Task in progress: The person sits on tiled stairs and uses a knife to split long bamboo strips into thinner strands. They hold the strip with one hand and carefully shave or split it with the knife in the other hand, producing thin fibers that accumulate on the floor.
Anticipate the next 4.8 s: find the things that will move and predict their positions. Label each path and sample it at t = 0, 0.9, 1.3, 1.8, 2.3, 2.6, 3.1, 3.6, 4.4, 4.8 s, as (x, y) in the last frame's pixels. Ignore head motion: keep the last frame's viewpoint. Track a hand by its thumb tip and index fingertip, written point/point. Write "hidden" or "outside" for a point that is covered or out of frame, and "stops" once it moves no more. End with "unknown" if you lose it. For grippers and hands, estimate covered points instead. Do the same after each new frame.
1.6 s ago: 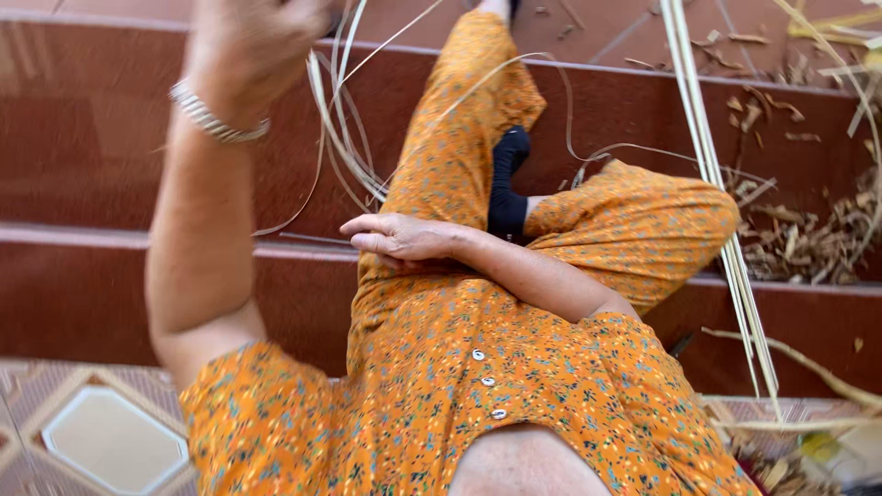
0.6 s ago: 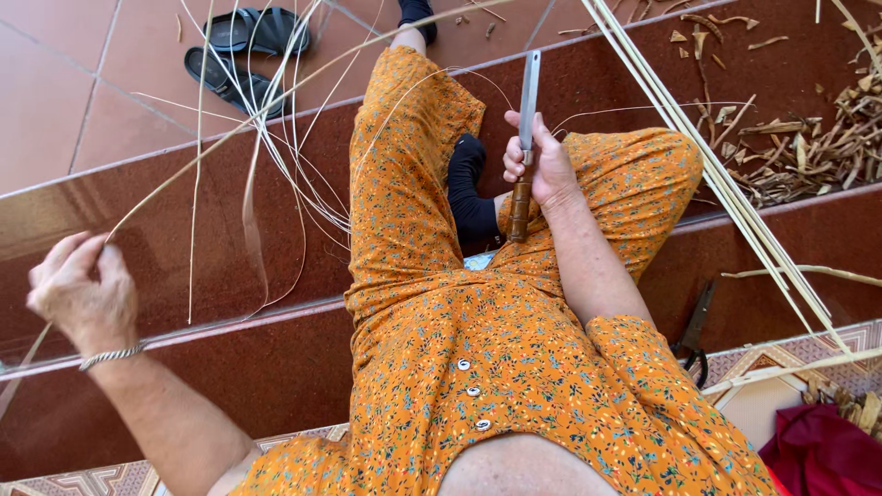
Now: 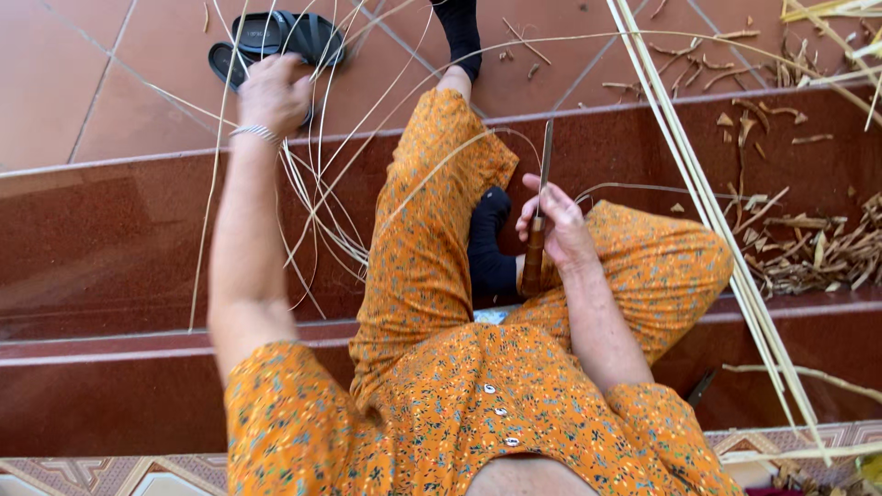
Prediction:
knife with wooden handle: (539, 207) (515, 197) (449, 272) (511, 271) (494, 284) (480, 301) (508, 277) (506, 282) (477, 299) (507, 281)
long bamboo strip: (369, 135) (393, 126) (431, 240) (425, 276) (449, 264) (461, 268) (455, 267) (449, 268) (447, 250) (426, 260)
left hand: (306, 81)/(295, 56) (385, 127)/(380, 123) (356, 283)/(360, 288) (302, 332)/(304, 332) (425, 287)/(422, 274) (441, 290)/(444, 276) (436, 295)/(434, 271) (427, 256)/(424, 255) (444, 265)/(435, 260) (427, 265)/(423, 268)
right hand: (545, 189)/(528, 179) (517, 181)/(499, 141) (441, 263)/(431, 246) (510, 262)/(506, 246) (489, 278)/(482, 253) (473, 294)/(463, 266) (505, 268)/(502, 249) (505, 274)/(487, 247) (470, 296)/(462, 255) (496, 272)/(490, 236)

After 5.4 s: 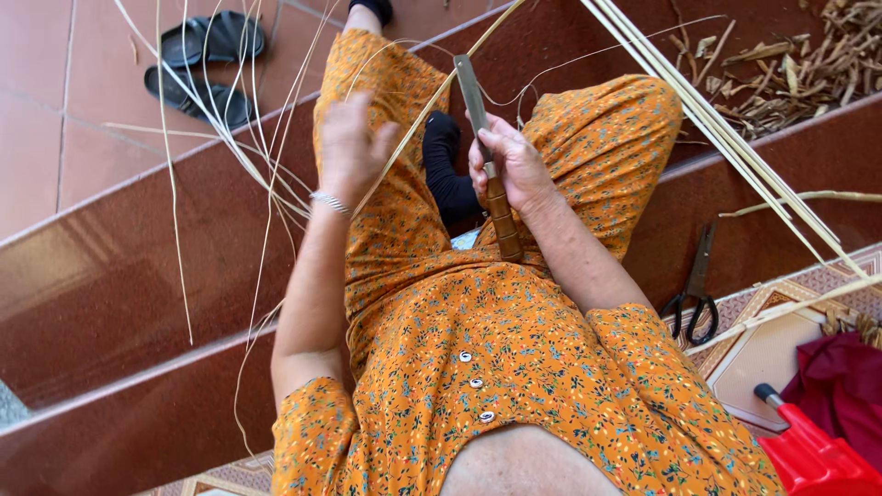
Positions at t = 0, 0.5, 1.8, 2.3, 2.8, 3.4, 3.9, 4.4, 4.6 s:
knife with wooden handle: (487, 156) (475, 157) (472, 160) (447, 206) (447, 192) (485, 141) (531, 108) (448, 188) (426, 217)
long bamboo strip: (390, 163) (412, 160) (402, 183) (392, 197) (408, 207) (367, 218) (338, 212) (359, 193) (356, 213)
left hand: (389, 128)/(360, 89) (379, 174)/(380, 176) (370, 211)/(369, 207) (387, 208)/(390, 206) (392, 228)/(394, 225) (319, 267)/(323, 262) (274, 268)/(281, 264) (352, 211)/(352, 205) (385, 205)/(375, 199)
right hand: (485, 132)/(470, 117) (470, 139)/(449, 120) (472, 146)/(464, 140) (444, 200)/(418, 161) (445, 189)/(429, 179) (483, 135)/(468, 131) (523, 92)/(502, 84) (439, 179)/(415, 160) (420, 209)/(394, 188)

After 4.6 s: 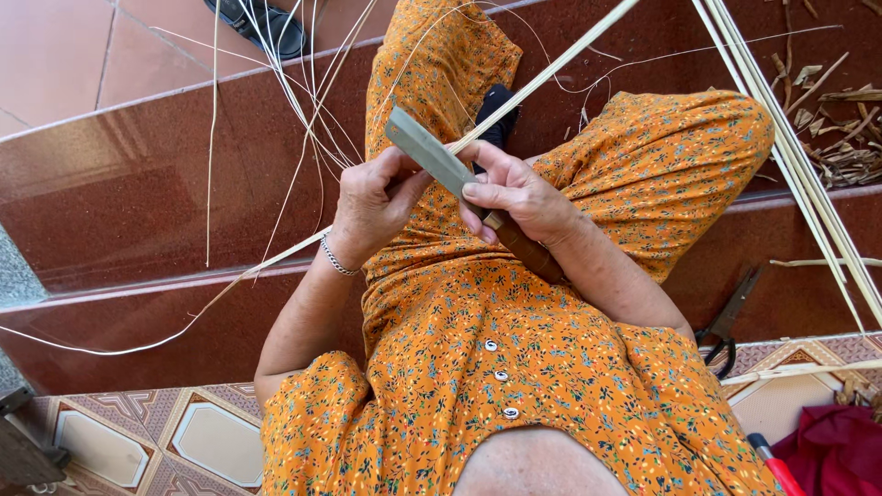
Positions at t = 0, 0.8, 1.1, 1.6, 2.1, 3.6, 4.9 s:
knife with wooden handle: (473, 194) (603, 97) (553, 112) (559, 125) (519, 145) (567, 204) (554, 224)
long bamboo strip: (400, 176) (361, 139) (368, 143) (376, 144) (269, 176) (250, 116) (261, 94)
left hand: (431, 173)/(421, 165) (221, 201)/(219, 197) (246, 165)/(231, 121) (382, 143)/(384, 144) (434, 140)/(424, 86) (494, 176)/(493, 157) (495, 196)/(499, 175)
right hand: (469, 185)/(444, 158) (610, 68)/(600, 24) (553, 101)/(539, 67) (557, 112)/(545, 70) (519, 135)/(505, 89) (590, 213)/(543, 157) (573, 244)/(537, 228)

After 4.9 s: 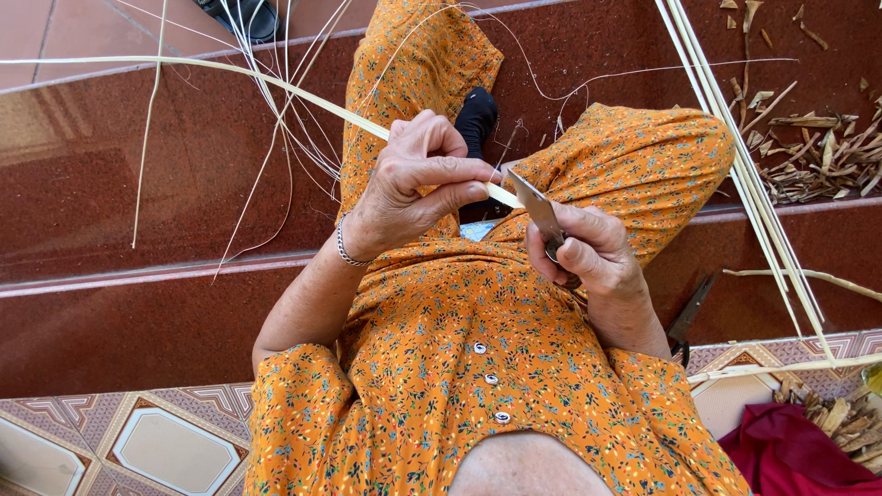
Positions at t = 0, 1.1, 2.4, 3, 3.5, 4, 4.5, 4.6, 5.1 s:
knife with wooden handle: (546, 227) (520, 222) (517, 223) (580, 199) (613, 175) (597, 169) (566, 177) (538, 188) (531, 191)
long bamboo strip: (248, 73) (253, 64) (276, 101) (272, 187) (258, 193) (266, 204) (281, 184) (281, 163) (283, 188)
left hand: (486, 197)/(492, 176) (500, 219)/(502, 191) (496, 221)/(502, 202) (463, 168)/(459, 161) (457, 150)/(450, 144) (469, 162)/(465, 159) (475, 169)/(472, 166) (475, 171)/(470, 167) (484, 166)/(474, 165)
right hand: (565, 248)/(526, 230) (543, 241)/(520, 213) (538, 250)/(520, 206) (604, 226)/(552, 150) (656, 181)/(587, 106) (640, 176)/(573, 118) (606, 182)/(537, 123) (577, 183)/(500, 146) (564, 170)/(488, 155)

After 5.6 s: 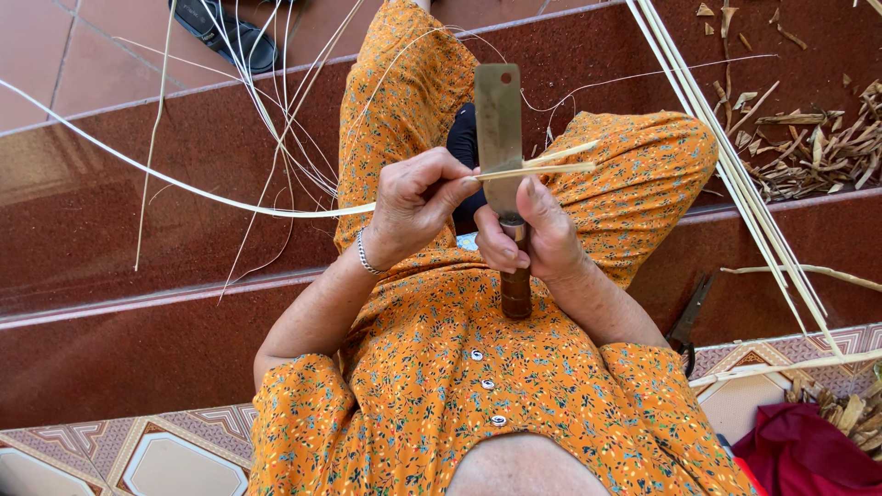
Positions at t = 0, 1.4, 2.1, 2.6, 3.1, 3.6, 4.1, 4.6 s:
knife with wooden handle: (506, 193) (609, 179) (652, 74) (487, 139) (530, 62) (528, 34) (484, 86) (468, 117)
long bamboo strip: (283, 214) (339, 237) (339, 164) (369, 163) (342, 111) (335, 69) (347, 110) (362, 145)
left hand: (478, 183)/(466, 181) (436, 261)/(405, 254) (405, 148)/(387, 153) (457, 124)/(440, 120) (380, 97)/(376, 98) (388, 40)/(383, 38) (430, 69)/(417, 54) (433, 99)/(430, 94)
right hand: (535, 182)/(475, 177) (649, 217)/(571, 199) (701, 45)/(647, 31) (500, 117)/(457, 118) (553, 25)/(505, 30) outside (499, 46)/(451, 55) (482, 81)/(434, 78)

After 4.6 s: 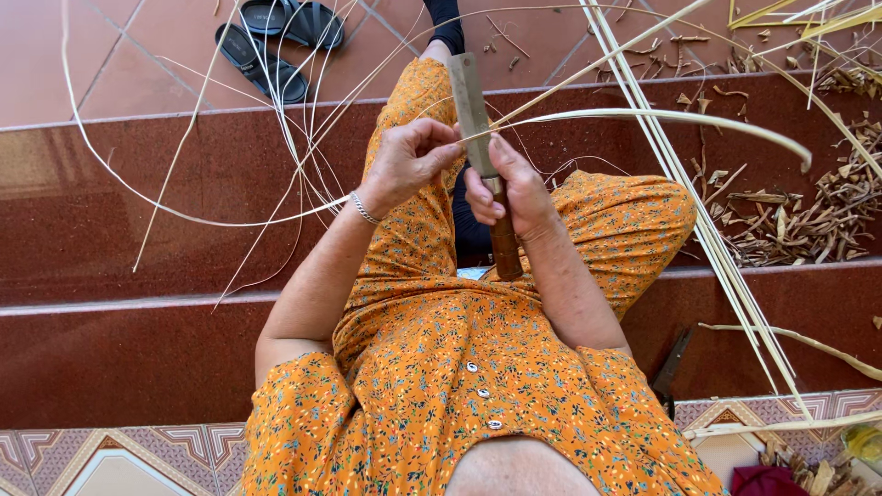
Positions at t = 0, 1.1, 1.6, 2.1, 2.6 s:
knife with wooden handle: (485, 165) (524, 150) (503, 159) (458, 189) (523, 151)
long bamboo strip: (386, 176) (407, 157) (415, 157) (421, 164) (390, 164)
left hand: (455, 147)/(452, 142) (407, 164)/(410, 165) (408, 167)/(411, 171) (418, 173)/(421, 178) (357, 180)/(361, 183)
right hand: (502, 137)/(460, 129) (546, 118)/(493, 111) (516, 131)/(470, 127) (472, 155)/(435, 162) (542, 118)/(493, 116)

